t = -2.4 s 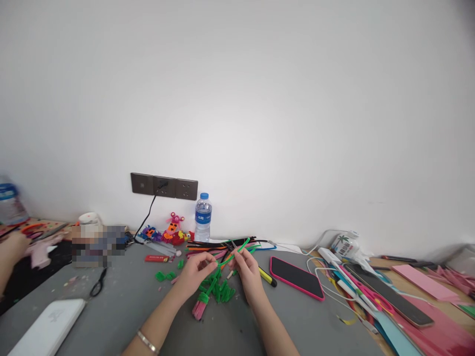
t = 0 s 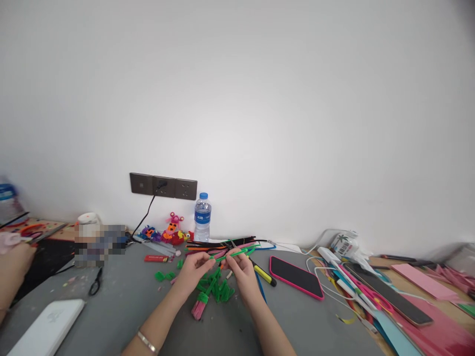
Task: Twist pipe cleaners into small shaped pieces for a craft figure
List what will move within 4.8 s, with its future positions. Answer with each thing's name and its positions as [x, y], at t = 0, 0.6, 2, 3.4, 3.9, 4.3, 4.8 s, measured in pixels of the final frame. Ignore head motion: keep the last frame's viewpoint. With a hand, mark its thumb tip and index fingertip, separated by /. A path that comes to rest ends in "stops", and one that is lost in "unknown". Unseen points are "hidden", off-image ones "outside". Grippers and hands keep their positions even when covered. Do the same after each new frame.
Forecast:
green pipe cleaner with curled ends: [232, 254] [228, 258] [221, 263] [217, 263] [215, 265] [211, 262] [216, 256]
left hand: [217, 258]/[211, 269] [212, 270]/[211, 275] [215, 266]/[213, 274] [213, 264]/[210, 272] [212, 267]/[208, 273] [211, 254]/[209, 261] [207, 252]/[207, 260]
right hand: [228, 255]/[227, 257] [227, 255]/[229, 263] [225, 262]/[220, 263] [225, 262]/[217, 264] [223, 265]/[217, 269] [211, 267]/[213, 278] [221, 258]/[219, 269]

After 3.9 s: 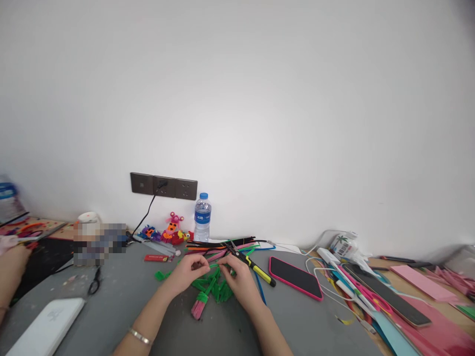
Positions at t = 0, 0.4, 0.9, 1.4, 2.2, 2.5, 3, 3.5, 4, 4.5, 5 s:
left hand: [212, 267]/[208, 273] [211, 254]/[208, 260] [207, 252]/[207, 260] [214, 266]/[210, 272] [213, 269]/[204, 273] [212, 260]/[204, 267] [211, 256]/[210, 262] [216, 265]/[213, 271] [214, 260]/[213, 266] [213, 256]/[214, 255] [214, 258]/[212, 260]
right hand: [223, 265]/[217, 269] [211, 267]/[213, 278] [221, 258]/[219, 269] [221, 266]/[220, 268] [218, 266]/[220, 273] [212, 270]/[214, 276] [219, 262]/[219, 273] [221, 265]/[219, 270] [220, 262]/[221, 272] [220, 261]/[219, 265] [217, 264]/[216, 269]

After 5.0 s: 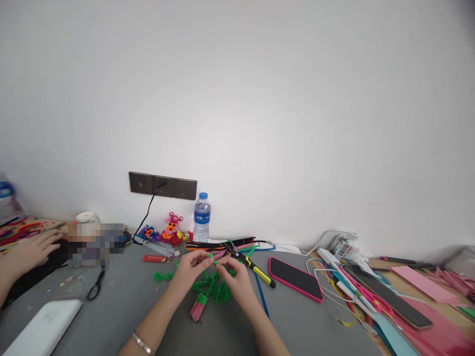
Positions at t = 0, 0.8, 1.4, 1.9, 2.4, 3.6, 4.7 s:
green pipe cleaner with curled ends: [214, 261] [215, 273] [213, 284] [209, 284] [215, 279] [210, 293] [209, 297]
left hand: [213, 259]/[211, 260] [219, 268]/[210, 277] [219, 273]/[213, 282] [214, 273]/[203, 283] [210, 276]/[207, 286] [217, 278]/[201, 286] [217, 283]/[200, 289]
right hand: [217, 264]/[216, 270] [220, 261]/[218, 263] [217, 267]/[220, 272] [216, 270]/[219, 277] [216, 267]/[221, 276] [218, 268]/[221, 277] [218, 276]/[223, 285]

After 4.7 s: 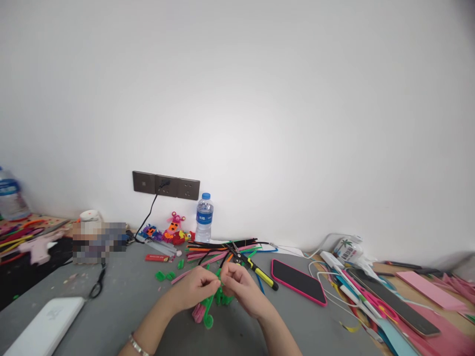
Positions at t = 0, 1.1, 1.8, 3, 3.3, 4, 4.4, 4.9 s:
green pipe cleaner with curled ends: [212, 298] [215, 286] [212, 291] [217, 276] [218, 273] [222, 261] [229, 258] [222, 262]
pink and green coiled pipe cleaner piece: [199, 311] [199, 311] [199, 311] [199, 311] [199, 311] [199, 311] [208, 309] [210, 261]
left hand: [219, 284]/[202, 289] [219, 288]/[206, 295] [214, 292]/[198, 291] [213, 269]/[205, 279] [216, 260]/[211, 277] [213, 280]/[205, 285] [204, 316]/[199, 310] [217, 265]/[209, 265]
right hand: [221, 277]/[226, 285] [225, 283]/[234, 289] [218, 289]/[226, 294] [222, 262]/[222, 275] [223, 260]/[225, 272] [227, 258]/[226, 262] [236, 253]/[238, 263] [228, 257]/[230, 264]

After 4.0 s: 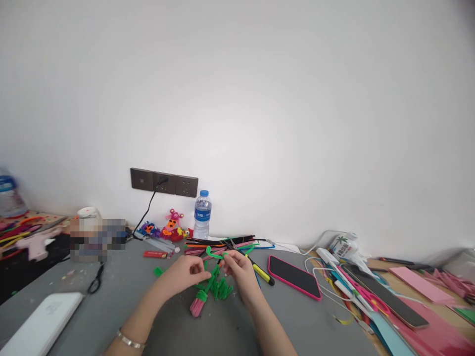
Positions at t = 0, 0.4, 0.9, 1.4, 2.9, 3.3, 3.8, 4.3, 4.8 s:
green pipe cleaner with curled ends: [220, 257] [227, 255] [219, 258] [220, 256] [208, 259] [209, 260] [220, 258] [223, 254] [225, 250]
pink and green coiled pipe cleaner piece: [198, 305] [205, 303] [207, 257] [213, 259] [205, 253] [205, 254] [213, 254] [215, 254] [217, 256]
left hand: [211, 276]/[202, 281] [201, 310]/[196, 304] [214, 262]/[206, 261] [221, 263]/[216, 258] [206, 256]/[209, 243] [204, 256]/[209, 242] [207, 257]/[216, 240] [214, 258]/[213, 254] [219, 261]/[215, 259]
right hand: [224, 254]/[223, 259] [233, 249]/[235, 260] [225, 254]/[227, 260] [227, 253]/[230, 258] [212, 262]/[213, 263] [211, 264]/[211, 259] [214, 261]/[215, 255] [220, 258]/[217, 251] [228, 252]/[221, 252]

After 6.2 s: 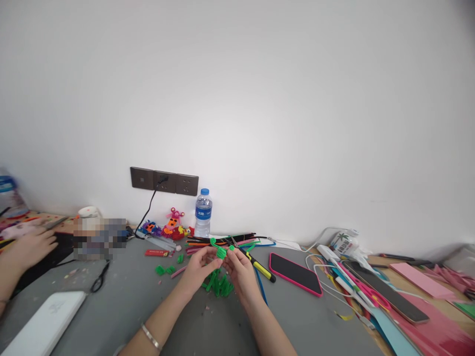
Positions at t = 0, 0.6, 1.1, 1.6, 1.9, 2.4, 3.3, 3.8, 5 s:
green pipe cleaner with curled ends: [222, 247] [222, 248] [221, 249] [222, 248] [222, 248] [235, 243] [221, 257] [218, 256] [223, 255]
pink and green coiled pipe cleaner piece: [220, 255] [219, 255] [220, 256] [220, 256] [220, 256] [223, 278] [208, 318] stops
left hand: [223, 259]/[221, 254] [222, 255]/[222, 253] [224, 258]/[222, 256] [224, 257]/[219, 260] [224, 255]/[217, 261] [224, 279]/[218, 278] [213, 254]/[211, 257] [219, 257]/[215, 265] [217, 254]/[216, 258]
right hand: [229, 251]/[229, 256] [229, 252]/[231, 254] [228, 251]/[232, 256] [229, 251]/[232, 251] [228, 252]/[231, 251] [241, 246]/[243, 247] [229, 252]/[230, 255] [220, 257]/[219, 259] [225, 254]/[223, 257]

